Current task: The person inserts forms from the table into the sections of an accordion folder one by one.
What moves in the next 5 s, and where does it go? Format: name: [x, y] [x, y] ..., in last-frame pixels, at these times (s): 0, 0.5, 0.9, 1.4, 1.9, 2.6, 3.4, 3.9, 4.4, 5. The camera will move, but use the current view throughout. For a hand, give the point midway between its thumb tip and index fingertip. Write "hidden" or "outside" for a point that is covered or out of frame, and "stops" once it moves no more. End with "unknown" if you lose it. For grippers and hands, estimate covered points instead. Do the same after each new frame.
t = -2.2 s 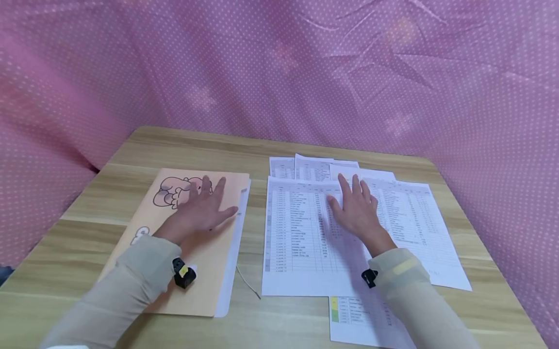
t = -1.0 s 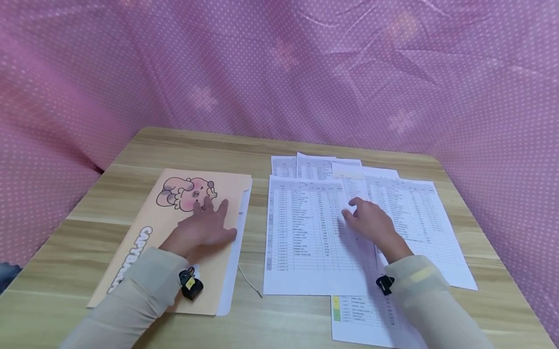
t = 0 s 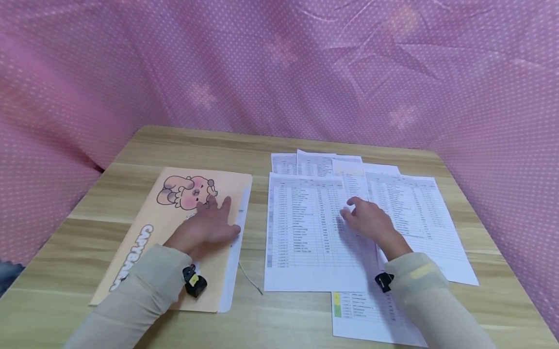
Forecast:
peach cartoon accordion folder: [183, 236] [183, 235] [182, 235] [181, 235] [180, 234] [176, 233] [172, 231] [170, 229] [167, 228] [165, 228]
printed form with gray margin: [315, 229] [315, 229] [315, 229] [315, 229] [315, 229] [315, 229] [314, 229] [314, 228] [315, 213] [302, 201]
left hand: [229, 211] [231, 206] [235, 209] [235, 217] [228, 209] [218, 200] [209, 193] [206, 187] [202, 182] [200, 181]
right hand: [340, 209] [341, 208] [341, 207] [341, 207] [340, 215] [342, 221] [342, 225] [340, 219] [342, 202] [332, 190]

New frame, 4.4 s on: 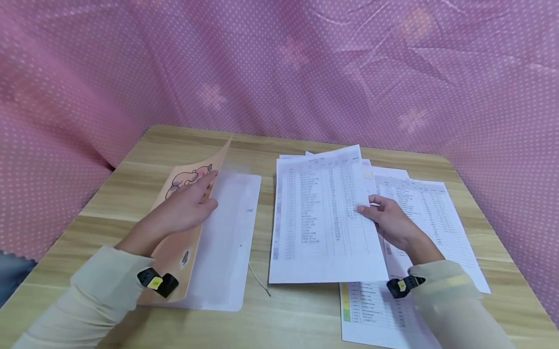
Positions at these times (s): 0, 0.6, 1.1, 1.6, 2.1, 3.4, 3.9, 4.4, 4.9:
printed form with gray margin: [324, 215] [311, 204] [298, 206] [285, 210] [276, 212] [257, 215] [250, 217] [242, 217] [232, 218]
right hand: [352, 205] [342, 193] [330, 193] [317, 194] [307, 194] [287, 195] [279, 197] [271, 198] [260, 200]

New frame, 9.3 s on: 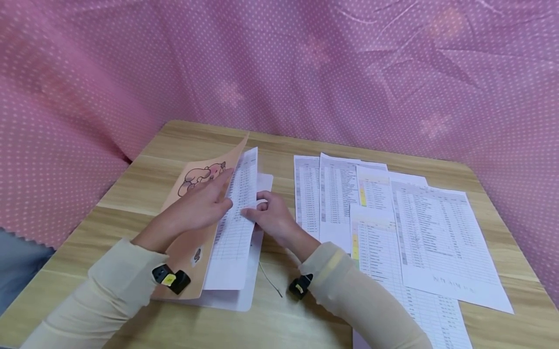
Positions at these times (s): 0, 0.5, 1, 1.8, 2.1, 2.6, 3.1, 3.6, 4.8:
right hand: [240, 204] [238, 205] [233, 205] [228, 206] [228, 206] [242, 204] [279, 202] [329, 203] [429, 224]

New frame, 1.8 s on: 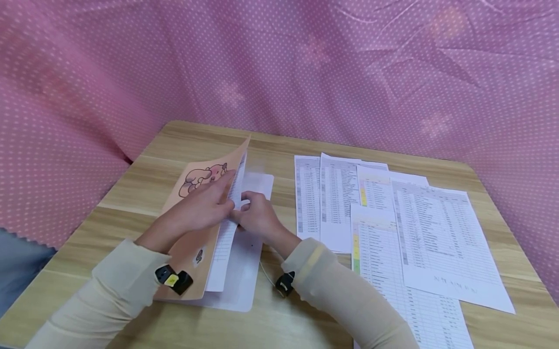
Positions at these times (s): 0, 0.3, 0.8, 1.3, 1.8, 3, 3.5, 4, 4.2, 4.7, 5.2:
right hand: [228, 206] [228, 206] [243, 204] [279, 202] [330, 203] [430, 224] [455, 239] [475, 247] [482, 252] [483, 259] [483, 261]

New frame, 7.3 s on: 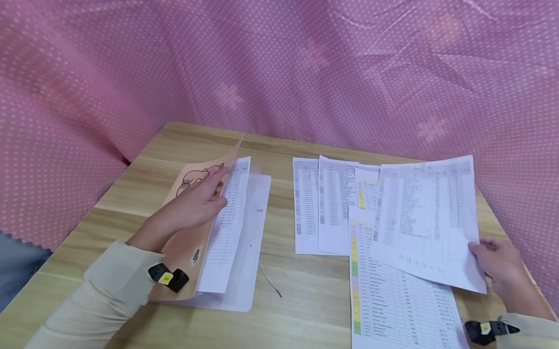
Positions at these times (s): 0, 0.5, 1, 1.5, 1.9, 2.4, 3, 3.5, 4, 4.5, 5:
printed form with handwritten note: [427, 220] [422, 210] [409, 206] [389, 210] [373, 213] [357, 218] [337, 225] [328, 227] [322, 227] [312, 228] [302, 228]
right hand: [471, 241] [462, 232] [445, 228] [426, 226] [412, 223] [398, 224] [379, 223] [370, 223] [362, 221] [351, 220] [342, 220]

